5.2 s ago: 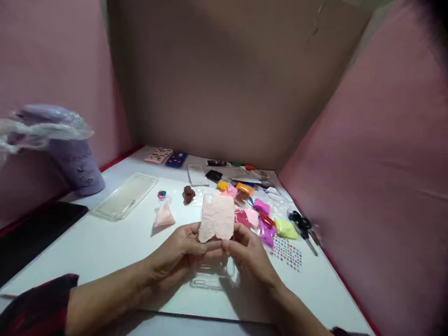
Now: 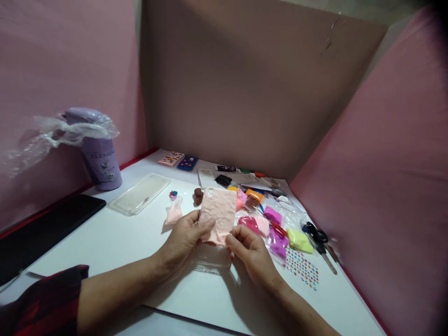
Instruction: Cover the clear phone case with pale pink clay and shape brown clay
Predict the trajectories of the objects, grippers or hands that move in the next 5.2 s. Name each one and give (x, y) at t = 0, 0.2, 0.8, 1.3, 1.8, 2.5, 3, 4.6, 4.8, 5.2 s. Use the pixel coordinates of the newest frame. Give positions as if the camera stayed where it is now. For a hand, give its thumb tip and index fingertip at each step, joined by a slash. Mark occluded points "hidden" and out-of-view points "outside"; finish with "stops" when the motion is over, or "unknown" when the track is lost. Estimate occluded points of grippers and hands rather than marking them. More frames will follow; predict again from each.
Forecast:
right hand: (226, 234)/(231, 244) (224, 236)/(230, 245) (227, 234)/(231, 243) (231, 231)/(235, 239) (234, 228)/(236, 236) (228, 233)/(230, 241) (233, 232)/(234, 241) (233, 228)/(236, 246) (238, 225)/(235, 242) (233, 232)/(232, 238)

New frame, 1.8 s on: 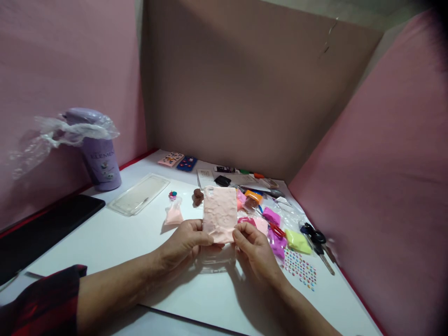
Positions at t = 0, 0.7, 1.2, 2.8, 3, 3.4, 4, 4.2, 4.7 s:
clear phone case covered with pale pink clay: (219, 224) (212, 226) (212, 226) (215, 231) stops
left hand: (224, 239)/(228, 230) (222, 242)/(226, 231) (223, 242)/(227, 230) (222, 249)/(227, 240) (225, 250)/(234, 238) stops
right hand: (233, 228)/(235, 236) (227, 234)/(229, 241) (232, 233)/(233, 241) (232, 229)/(235, 246) (237, 226)/(234, 242) stops

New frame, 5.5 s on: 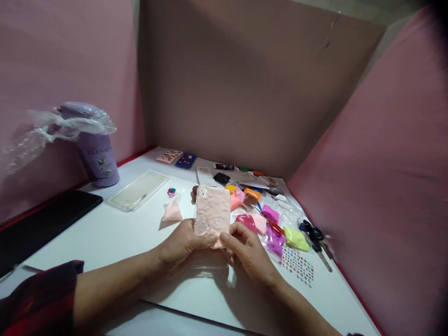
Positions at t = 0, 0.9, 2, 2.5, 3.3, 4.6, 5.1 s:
clear phone case covered with pale pink clay: (211, 224) (209, 224) (207, 222) (209, 222) (206, 220) stops
left hand: (222, 239)/(229, 233) (217, 233)/(224, 221) (217, 231)/(223, 220) (220, 232)/(224, 223) (215, 229)/(220, 219) (213, 223)/(217, 212) (213, 225)/(218, 215)
right hand: (221, 231)/(228, 239) (212, 251)/(220, 242) (223, 233)/(222, 238) (226, 229)/(229, 244) (218, 246)/(225, 241) unknown

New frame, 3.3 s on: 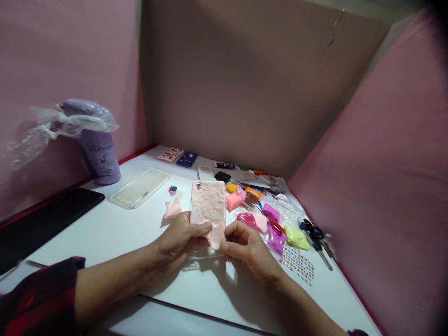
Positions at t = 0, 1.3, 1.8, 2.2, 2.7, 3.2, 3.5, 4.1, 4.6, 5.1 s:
left hand: (217, 226)/(221, 217) (215, 221)/(218, 210) (215, 222)/(219, 213) (215, 222)/(219, 210) (215, 222)/(221, 211) (216, 223)/(220, 211) (216, 221)/(217, 209) (215, 218)/(216, 206) (214, 216)/(215, 204) (214, 218)/(215, 208)

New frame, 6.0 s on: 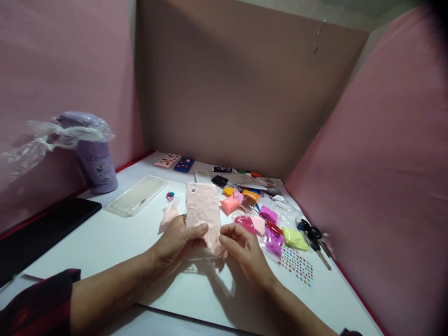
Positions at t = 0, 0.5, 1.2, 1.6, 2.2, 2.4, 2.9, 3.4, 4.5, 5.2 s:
clear phone case covered with pale pink clay: (203, 219) (208, 225) (208, 226) (209, 226) (209, 226) (210, 227) (215, 222) (212, 224) (207, 227) (208, 227)
left hand: (213, 227)/(218, 217) (219, 235)/(222, 228) (219, 235)/(222, 228) (219, 235)/(225, 228) (221, 234)/(223, 235) (222, 241)/(223, 232) (218, 224)/(228, 232) (221, 243)/(227, 230) (220, 234)/(223, 233) (218, 230)/(225, 230)
right hand: (219, 235)/(221, 236) (217, 235)/(225, 241) (218, 234)/(225, 241) (217, 239)/(225, 240) (218, 238)/(226, 241) (220, 236)/(227, 240) (224, 231)/(230, 237) (225, 232)/(230, 237) (219, 237)/(225, 241) (219, 237)/(223, 241)

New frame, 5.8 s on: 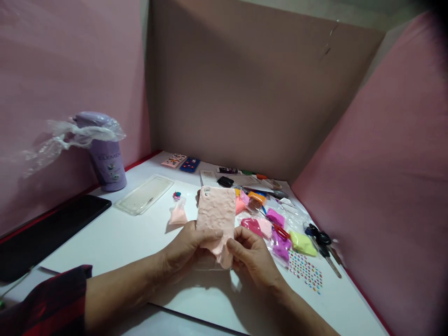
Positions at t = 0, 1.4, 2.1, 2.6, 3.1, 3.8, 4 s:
clear phone case covered with pale pink clay: (215, 226) (212, 226) (213, 228) (212, 222) (208, 218) (212, 223) (211, 222)
left hand: (225, 233)/(231, 228) (220, 231)/(222, 240) (223, 235)/(229, 237) (220, 227)/(222, 231) (218, 223)/(224, 221) (222, 226)/(229, 220) (222, 225)/(229, 222)
right hand: (227, 238)/(231, 244) (235, 228)/(230, 240) (229, 235)/(233, 244) (238, 236)/(230, 228) (236, 243)/(225, 229) (236, 247)/(226, 221) (236, 247)/(226, 221)

